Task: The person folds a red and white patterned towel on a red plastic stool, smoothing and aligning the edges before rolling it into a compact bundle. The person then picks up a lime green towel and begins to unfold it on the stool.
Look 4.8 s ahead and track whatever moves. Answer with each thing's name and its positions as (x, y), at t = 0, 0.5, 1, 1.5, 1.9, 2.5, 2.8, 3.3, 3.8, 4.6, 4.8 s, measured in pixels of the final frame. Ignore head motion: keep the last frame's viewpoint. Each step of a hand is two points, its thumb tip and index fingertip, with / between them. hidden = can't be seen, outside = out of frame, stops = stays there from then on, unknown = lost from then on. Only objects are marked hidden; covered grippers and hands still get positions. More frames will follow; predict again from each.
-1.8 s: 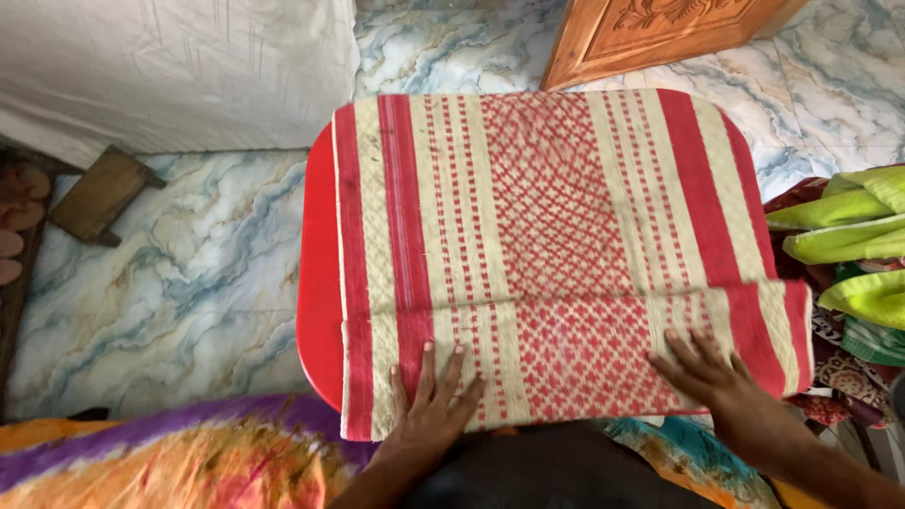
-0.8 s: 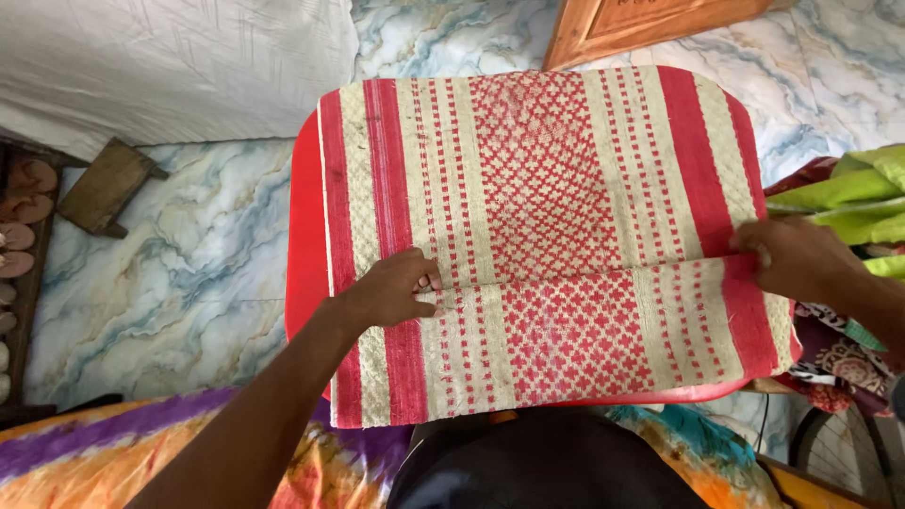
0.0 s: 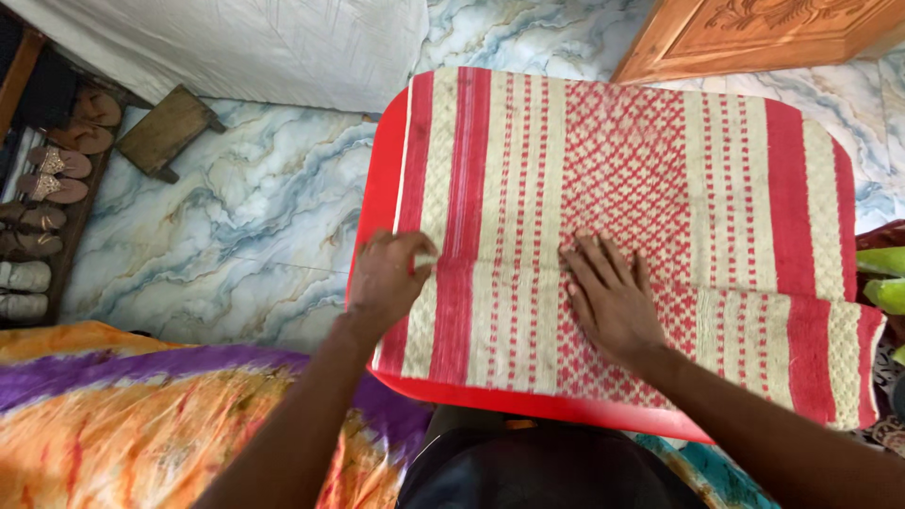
red and white patterned towel: (622, 243) (621, 230) (617, 234) (608, 215) (601, 214) (589, 202) (595, 200) (609, 203) (604, 241) (603, 194) (615, 199)
left hand: (431, 272)/(431, 253) (467, 314)/(475, 260) (419, 355)/(454, 278) (389, 323)/(417, 255) (399, 300)/(409, 290) (399, 251)/(391, 242) (387, 240)/(379, 249) (492, 222)/(505, 156) (456, 295)/(486, 254) (422, 194)/(410, 144) (429, 194)/(402, 130)
right hand: (572, 289)/(567, 249) (505, 373)/(509, 288) (567, 351)/(513, 291) (591, 332)/(528, 309) (601, 349)/(568, 350) (536, 205)/(527, 180) (561, 223)/(565, 206) (729, 338)/(737, 286) (783, 466)/(772, 463) (746, 284)/(740, 215) (762, 293)/(817, 233)

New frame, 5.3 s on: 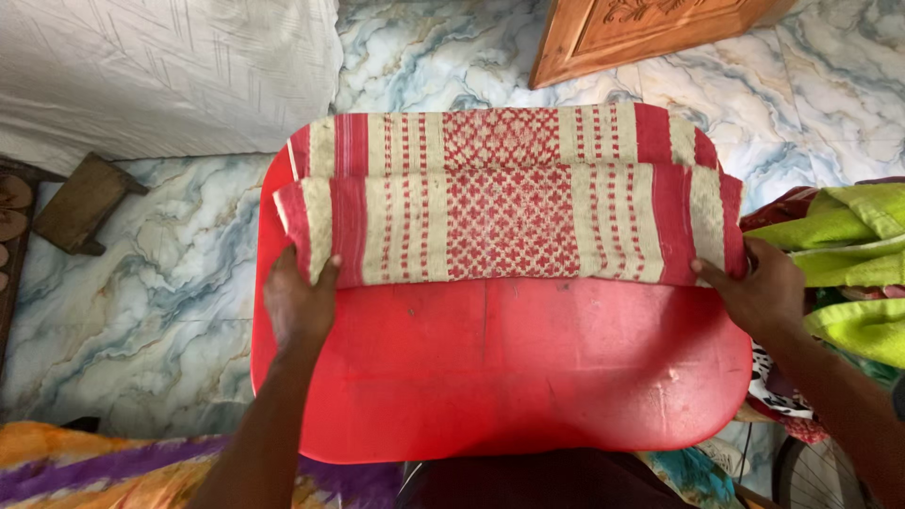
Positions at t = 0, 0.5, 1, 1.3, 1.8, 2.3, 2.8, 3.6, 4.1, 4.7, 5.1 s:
red and white patterned towel: (506, 195) (506, 234) (498, 227) (511, 221) (504, 222) (491, 223) (492, 228) (468, 190) (475, 185) (489, 186) (494, 249)
left hand: (339, 262)/(297, 251) (335, 357)/(279, 331) (522, 293)/(506, 211) (531, 305)/(519, 225) (479, 303)/(431, 236) (369, 302)/(338, 247) (361, 298)/(336, 248) (247, 190)/(326, 202) (308, 230)/(301, 218) (302, 231)/(280, 214) (294, 320)/(276, 294)
right hand: (693, 268)/(721, 255) (711, 358)/(740, 323) (592, 321)/(613, 258) (664, 319)/(697, 258) (550, 300)/(572, 236) (497, 328)/(514, 260) (412, 377)/(402, 294) (409, 158)/(419, 174) (494, 253)/(516, 187) (635, 303)/(636, 268) (709, 421)/(676, 386)

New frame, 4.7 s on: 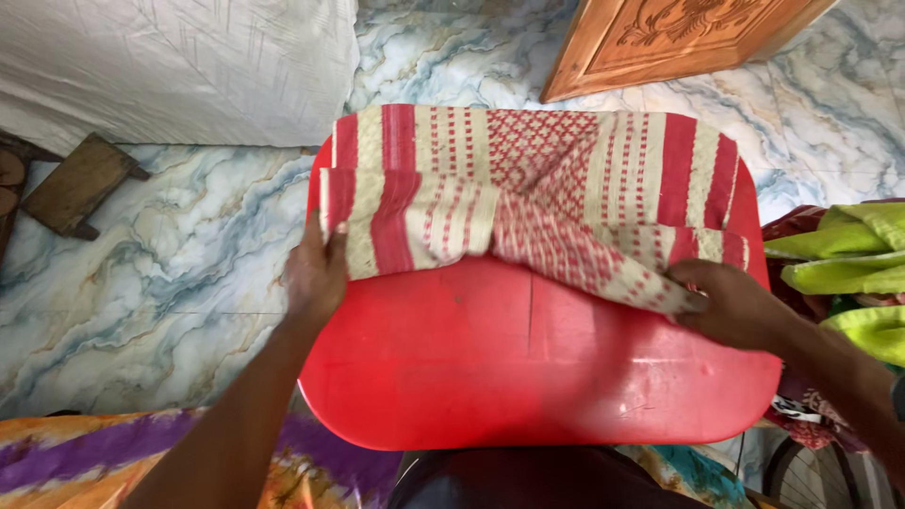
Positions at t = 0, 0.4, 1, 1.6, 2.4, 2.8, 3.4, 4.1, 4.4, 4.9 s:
red and white patterned towel: (534, 195) (536, 259) (548, 219) (549, 219) (560, 217) (553, 217) (553, 214) (564, 217) (548, 222) (543, 223)
left hand: (341, 229)/(316, 211) (333, 320)/(314, 292) (344, 255)/(329, 251) (336, 270)/(326, 277) (369, 246)/(333, 204) (524, 281)/(522, 231) (443, 262)/(393, 204) (429, 282)/(391, 225) (434, 308)/(400, 239) (379, 320)/(408, 265)
right hand: (670, 319)/(670, 285) (744, 440)/(707, 404) (691, 245)/(683, 222) (692, 246)/(690, 211) (642, 283)/(676, 225) (530, 298)/(541, 243) (699, 279)/(735, 222) (506, 312)/(524, 244) (449, 341)/(464, 260) (484, 345)/(458, 280)

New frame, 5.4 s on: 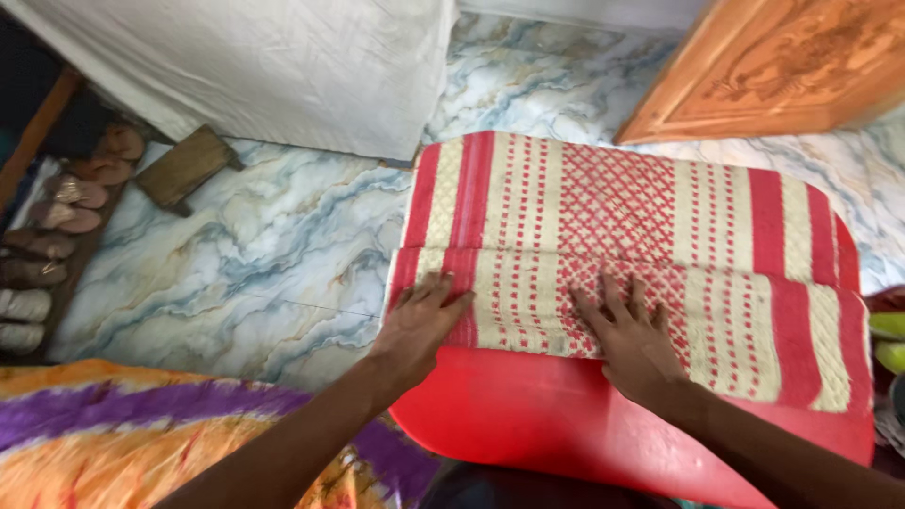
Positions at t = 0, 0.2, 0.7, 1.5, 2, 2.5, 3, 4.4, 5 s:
red and white patterned towel: (619, 257) (619, 259) (613, 221) (607, 205) (604, 201) (637, 217) (612, 202) (625, 266) (619, 270)
left hand: (421, 337)/(469, 293) (424, 346)/(468, 309) (423, 200)/(430, 178) (589, 218)/(626, 155) (587, 205)/(580, 165) (580, 196)/(586, 162) (511, 222)/(479, 169) (762, 345)/(770, 278) (851, 364)/(852, 316)
right hand: (606, 359)/(572, 282) (624, 353)/(572, 303) (637, 230)/(631, 222) (732, 273)/(743, 226) (748, 288)/(773, 267) (811, 220)/(798, 214) (714, 245)/(740, 189) (853, 407)/(860, 356) (867, 374)/(838, 348)

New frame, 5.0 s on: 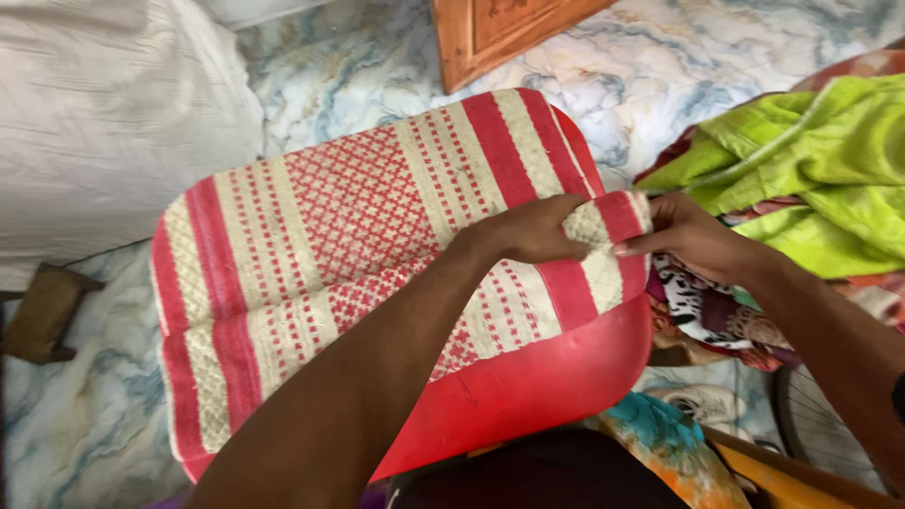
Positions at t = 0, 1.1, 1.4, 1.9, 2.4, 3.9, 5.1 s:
red and white patterned towel: (389, 262) (380, 252) (388, 257) (378, 252) (384, 253) (370, 260) (375, 260)
left hand: (586, 256)/(589, 206) (440, 283)/(404, 238) (442, 297)/(400, 253) (316, 320)/(259, 285) (295, 369)/(223, 327) (298, 384)/(274, 330) (267, 422)/(269, 345)
right hand: (619, 251)/(606, 234) (565, 268)/(557, 223) (449, 300)/(441, 249) (535, 261)/(561, 194) (421, 326)/(417, 261) (369, 398)/(311, 328) (398, 333)/(407, 273)

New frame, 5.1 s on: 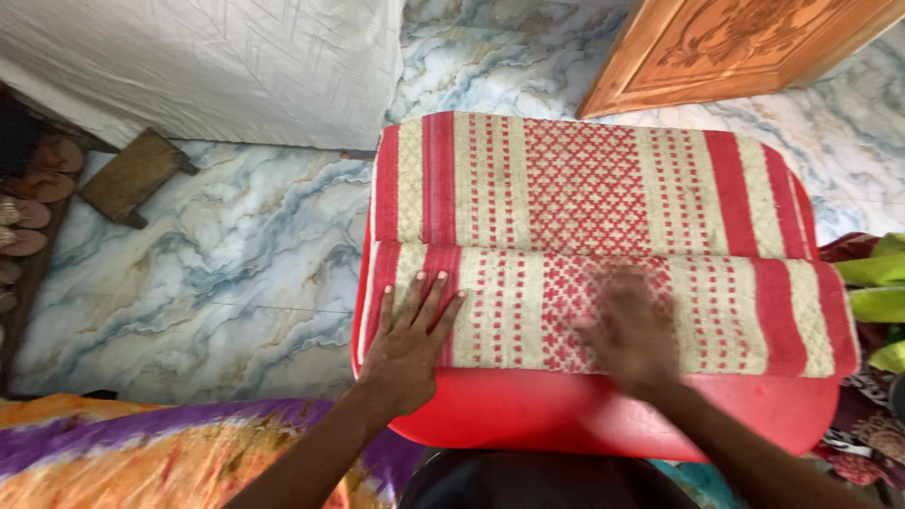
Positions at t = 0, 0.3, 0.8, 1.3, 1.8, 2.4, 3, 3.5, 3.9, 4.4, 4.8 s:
red and white patterned towel: (594, 247) (603, 242) (589, 237) (590, 239) (631, 231) (649, 233) (657, 232) (658, 233) (631, 231) (636, 237) (642, 236)
left hand: (427, 362)/(459, 289) (509, 341)/(475, 271) (648, 323)/(628, 251) (737, 279)/(694, 251) (822, 290)/(799, 264) (810, 276)/(787, 265) (819, 260)/(800, 254) (841, 311)/(814, 276) (806, 272)/(798, 269) (809, 270)/(792, 268) (814, 268)/(796, 263)
right hand: (574, 325)/(598, 271) (653, 318)/(680, 262) (734, 293)/(780, 241) (813, 300)/(829, 295) (817, 337)/(847, 315) (820, 361)/(851, 360) (824, 364)/(862, 339) (825, 373)/(843, 360) (827, 378)/(834, 368) (832, 390)/(840, 380) (834, 373)/(855, 342)

